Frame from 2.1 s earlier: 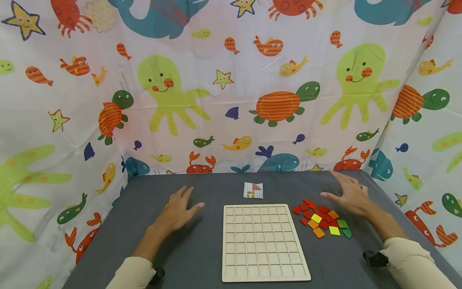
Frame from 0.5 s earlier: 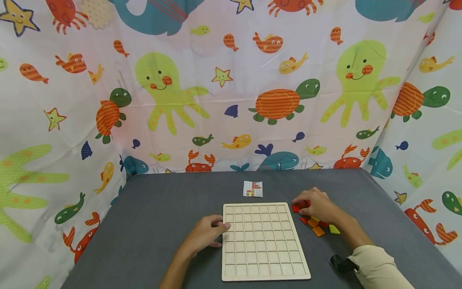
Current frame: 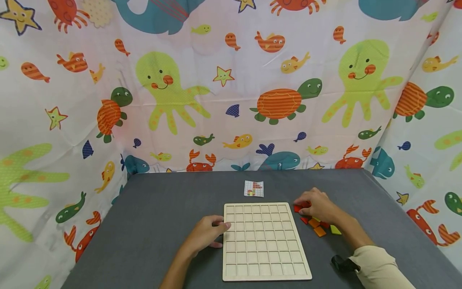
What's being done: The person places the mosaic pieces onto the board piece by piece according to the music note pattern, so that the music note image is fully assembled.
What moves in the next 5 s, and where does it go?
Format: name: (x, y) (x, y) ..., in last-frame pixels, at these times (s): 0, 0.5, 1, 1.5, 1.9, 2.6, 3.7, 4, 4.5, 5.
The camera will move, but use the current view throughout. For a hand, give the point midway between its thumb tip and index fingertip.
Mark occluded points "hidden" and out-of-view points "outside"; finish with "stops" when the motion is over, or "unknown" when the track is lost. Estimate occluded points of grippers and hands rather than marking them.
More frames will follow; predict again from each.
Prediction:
red square tile: (297, 209) (294, 206) (284, 205) (272, 203) (264, 205) (256, 208) stops
left hand: (231, 219) (231, 220) (230, 221) (229, 227) stops
right hand: (296, 207) (293, 205) (283, 203) (272, 202) (264, 204) (256, 207) (258, 206) (264, 203) (285, 199) (303, 197)

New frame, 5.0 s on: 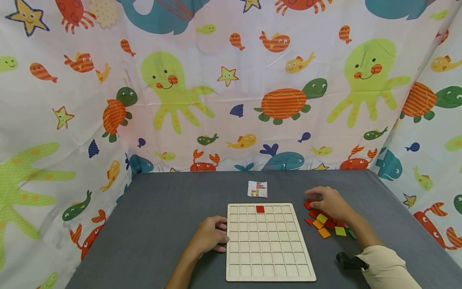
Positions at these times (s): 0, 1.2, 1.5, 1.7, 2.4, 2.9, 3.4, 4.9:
red triangle tile: (312, 201) (312, 201) (312, 200) (312, 200) (301, 200) (290, 201) (277, 201) (267, 209)
right hand: (307, 198) (312, 201) (311, 201) (311, 202) (300, 201) (288, 201) (275, 202) (268, 208)

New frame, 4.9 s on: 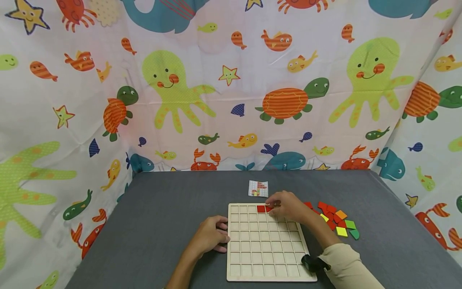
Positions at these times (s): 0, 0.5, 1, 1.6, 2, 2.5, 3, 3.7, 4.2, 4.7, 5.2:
red square tile: (322, 206) (322, 206) (322, 206) (322, 206) (322, 206) (321, 206) (321, 206) (310, 204) (296, 206) (284, 206) (272, 208)
right hand: (268, 208) (278, 205) (294, 201) (311, 200) (319, 202) (321, 204) (322, 205) (309, 203) (297, 204) (285, 204) (274, 206)

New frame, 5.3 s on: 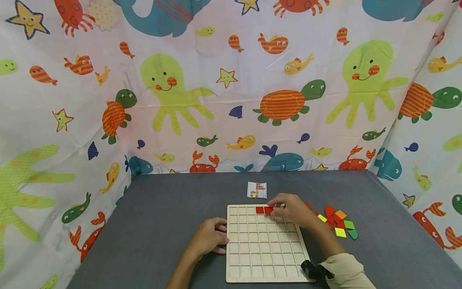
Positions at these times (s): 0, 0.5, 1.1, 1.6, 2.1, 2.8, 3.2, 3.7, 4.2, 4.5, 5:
red square tile: (269, 210) (262, 216) stops
right hand: (271, 209) (263, 214) (262, 216) (262, 216) (266, 212) (293, 205) (304, 205) (306, 205) (304, 207) stops

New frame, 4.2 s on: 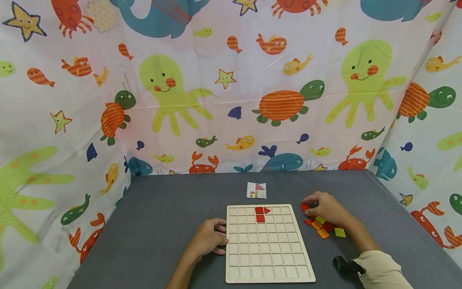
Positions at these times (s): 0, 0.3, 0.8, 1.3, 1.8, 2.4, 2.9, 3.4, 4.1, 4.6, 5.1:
red square tile: (305, 207) (304, 208) (304, 209) (299, 210) (288, 210) (275, 212) (270, 217) stops
right hand: (304, 207) (305, 208) (305, 210) (298, 210) (288, 210) (276, 213) (271, 216) (270, 217) (271, 217) (281, 212) (295, 212)

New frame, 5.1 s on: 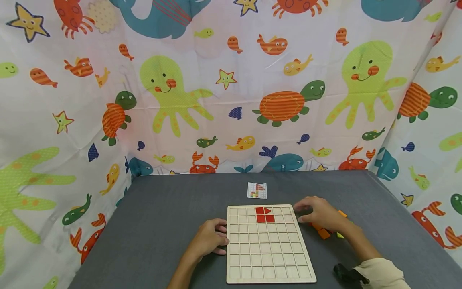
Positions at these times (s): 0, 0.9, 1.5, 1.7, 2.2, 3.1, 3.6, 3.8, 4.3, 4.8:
red triangle tile: hidden (309, 222) (308, 222) (306, 221) (300, 218) (287, 215) (280, 215) (278, 216) stops
right hand: (296, 213) (306, 222) (306, 223) (305, 222) (298, 219) (286, 215) (279, 216) (278, 217) stops

